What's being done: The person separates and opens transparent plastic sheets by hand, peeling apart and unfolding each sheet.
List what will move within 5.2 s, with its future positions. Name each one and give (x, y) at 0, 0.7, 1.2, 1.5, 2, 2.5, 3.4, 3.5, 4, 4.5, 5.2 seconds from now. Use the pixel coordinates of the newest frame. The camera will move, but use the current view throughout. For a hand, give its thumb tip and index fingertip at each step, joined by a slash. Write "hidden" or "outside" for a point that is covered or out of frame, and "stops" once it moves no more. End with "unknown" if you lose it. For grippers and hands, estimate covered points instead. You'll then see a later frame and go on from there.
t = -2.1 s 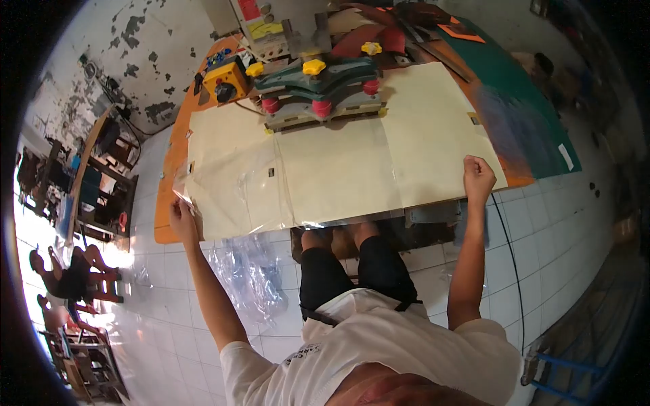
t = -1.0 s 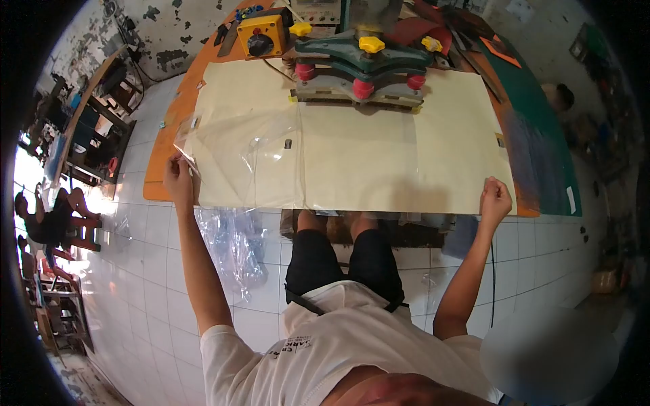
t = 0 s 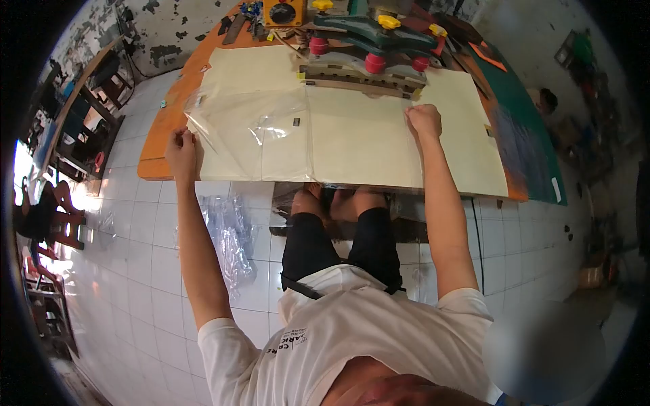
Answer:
transparent plastic sheet: (308, 140) (309, 137) (397, 129) (439, 141) (489, 165) (467, 170) (447, 169) (449, 168) (451, 172) (454, 171) (465, 165)
left hand: (186, 131)/(187, 130) (183, 133)/(181, 129) (187, 111)/(186, 101) (344, 104)/(346, 66) (400, 174)/(394, 172) (451, 125)/(447, 120) (452, 109)/(446, 107) (454, 110)/(447, 109) (452, 104)/(452, 109) (441, 106)/(450, 112) (410, 144)/(410, 142)
right hand: (407, 110)/(411, 113) (428, 114)/(429, 115) (496, 95)/(481, 94) (528, 105)/(513, 103) (559, 130)/(549, 128) (517, 120)/(507, 123) (483, 123)/(476, 129) (483, 120)/(477, 125) (480, 122)/(474, 131) (484, 126)/(478, 136) (518, 88)/(508, 93)

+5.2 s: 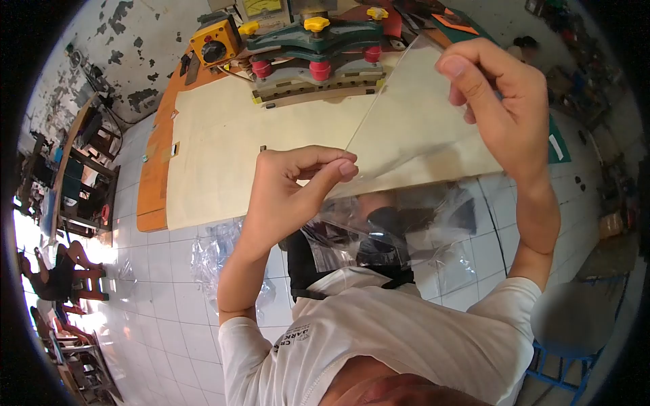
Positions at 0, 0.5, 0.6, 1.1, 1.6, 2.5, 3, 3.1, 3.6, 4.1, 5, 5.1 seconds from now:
transparent plastic sheet: (406, 178) (417, 183) (413, 190) (430, 222) (434, 239) (364, 189) (363, 181) (362, 179) (358, 179) (358, 179) (336, 169) (336, 170)
left hand: (345, 165)/(348, 161) (321, 191)/(321, 181) (323, 194)/(321, 178) (336, 224)/(336, 213) (333, 254)/(337, 247) (344, 154)/(352, 170) (343, 150)/(347, 160) (343, 148)/(349, 157) (342, 149)/(347, 158) (342, 147)/(347, 157) (291, 123)/(303, 132) (299, 126)/(311, 136)
right hand: (449, 63)/(443, 72) (546, 2)/(534, 30) (558, 6)/(546, 29) unknown

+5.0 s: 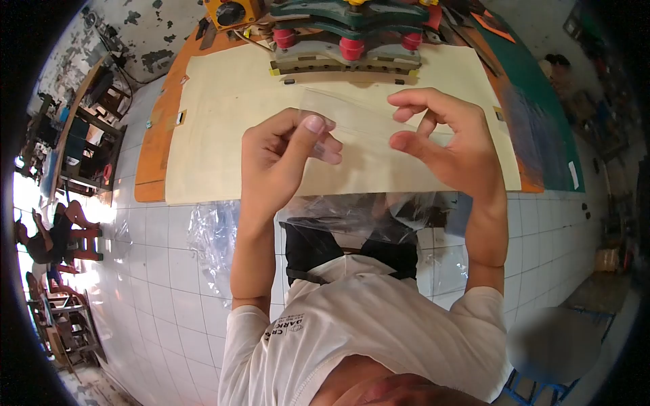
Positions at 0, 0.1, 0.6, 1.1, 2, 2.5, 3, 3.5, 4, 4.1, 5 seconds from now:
transparent plastic sheet: (361, 178) (361, 179) (358, 191) (359, 197) (423, 164) (430, 175) (392, 228) (345, 260) (352, 248) (353, 241) (398, 187)
left hand: (315, 116)/(328, 126) (325, 121)/(336, 133) (336, 127)/(344, 128) (336, 119)/(342, 121) (344, 173)/(347, 163) (332, 190)/(339, 186) (269, 185)/(286, 196) (205, 187)/(211, 194) (247, 186)/(243, 190) (257, 191)/(252, 197) (299, 197)/(302, 205)
right hand: (401, 132)/(398, 108) (391, 139)/(390, 117) (391, 134)/(387, 136) (386, 144)/(385, 138) (559, 2)/outside (562, 37)/(552, 30) (566, 114)/(552, 109) (493, 211)/(483, 206) (473, 205)/(468, 199) (466, 204)/(461, 199) (477, 119)/(471, 122)

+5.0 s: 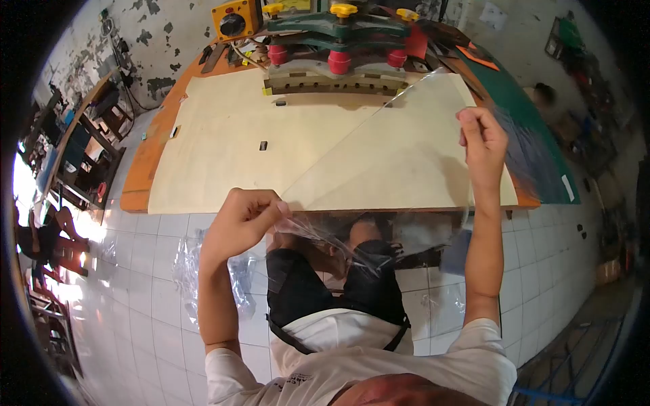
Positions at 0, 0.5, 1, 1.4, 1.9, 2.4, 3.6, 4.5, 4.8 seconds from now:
transparent plastic sheet: (386, 188) (348, 177) (350, 156) (346, 154) (344, 156) (348, 162) (322, 165) (336, 194) (314, 198)
left hand: (278, 202)/(281, 213) (328, 126)/(328, 133) (324, 99)/(330, 107) (328, 115)/(334, 117) (339, 118)/(341, 127) (337, 120)/(340, 132) (271, 76)/(296, 80) (345, 139)/(337, 81) (348, 124)/(338, 114)
right hand: (463, 112)/(458, 119) (371, 108)/(371, 118) (372, 120)/(374, 128) (368, 130)/(371, 134) (367, 126)/(371, 132) (369, 122)/(368, 131) (423, 131)/(419, 112) (359, 146)/(348, 140) (370, 199)/(387, 160)

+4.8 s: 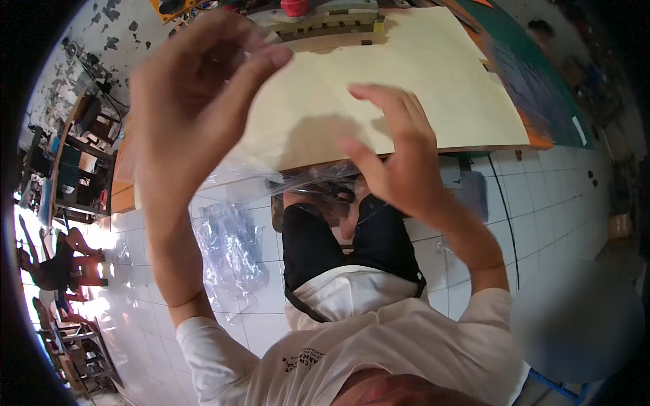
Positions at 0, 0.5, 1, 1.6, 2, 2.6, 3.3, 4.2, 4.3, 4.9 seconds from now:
transparent plastic sheet: (254, 157) (256, 175) (266, 166) (251, 184) (260, 187) (288, 180) (313, 224) (307, 186) (316, 187) (314, 193)
left hand: (280, 53)/(265, 45) (131, 26)/(121, 15) (127, 17)/(106, 13) (145, 19)/(135, 13) (154, 8)/(139, 4) (77, 66)/(88, 51) (314, 96)/(322, 43) (306, 106)/(307, 91) (319, 112)/(318, 96) (284, 149)/(287, 139)
right hand: (344, 146)/(357, 94) (434, 174)/(438, 161) (470, 161)/(496, 125) (372, 159)/(355, 126) (383, 159)/(369, 119) (530, 164)/(528, 154) (421, 61)/(398, 64) (400, 105)/(396, 96) (382, 100)/(375, 92) (413, 76)/(396, 65)

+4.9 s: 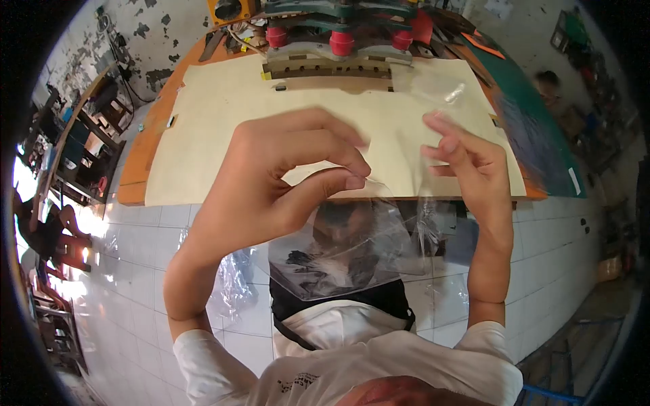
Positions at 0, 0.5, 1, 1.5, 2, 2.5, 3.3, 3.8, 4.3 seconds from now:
transparent plastic sheet: (355, 223) (349, 236) (338, 235) (387, 227) (380, 230) (362, 299) (484, 266) (526, 278) (435, 242)
left hand: (345, 184)/(351, 176) (342, 161)/(348, 154) (269, 122)/(274, 104) (304, 163)/(310, 147) (271, 145)/(296, 136) (416, 259)/(403, 112) (394, 269)/(409, 229) (385, 275)/(406, 239) (380, 230)/(388, 164)
right hand: (444, 138)/(429, 125) (390, 175)/(372, 146) (423, 222)/(423, 210) (475, 203)/(475, 181) (466, 220)/(464, 186) (427, 242)/(386, 236) (618, 210)/(615, 204) (636, 175)/(636, 168) (491, 162)/(489, 153)

